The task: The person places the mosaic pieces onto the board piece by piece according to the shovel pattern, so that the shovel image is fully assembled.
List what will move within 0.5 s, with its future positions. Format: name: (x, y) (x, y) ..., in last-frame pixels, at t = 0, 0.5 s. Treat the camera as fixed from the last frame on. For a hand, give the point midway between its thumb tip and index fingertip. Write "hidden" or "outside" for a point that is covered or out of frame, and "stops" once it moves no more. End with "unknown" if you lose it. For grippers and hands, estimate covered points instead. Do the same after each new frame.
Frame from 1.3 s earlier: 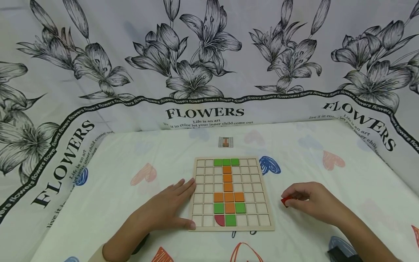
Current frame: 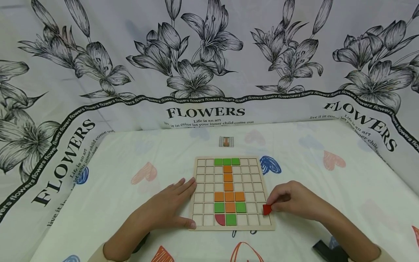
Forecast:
red mosaic piece: (266, 210) (256, 212)
right hand: (266, 209) (257, 212)

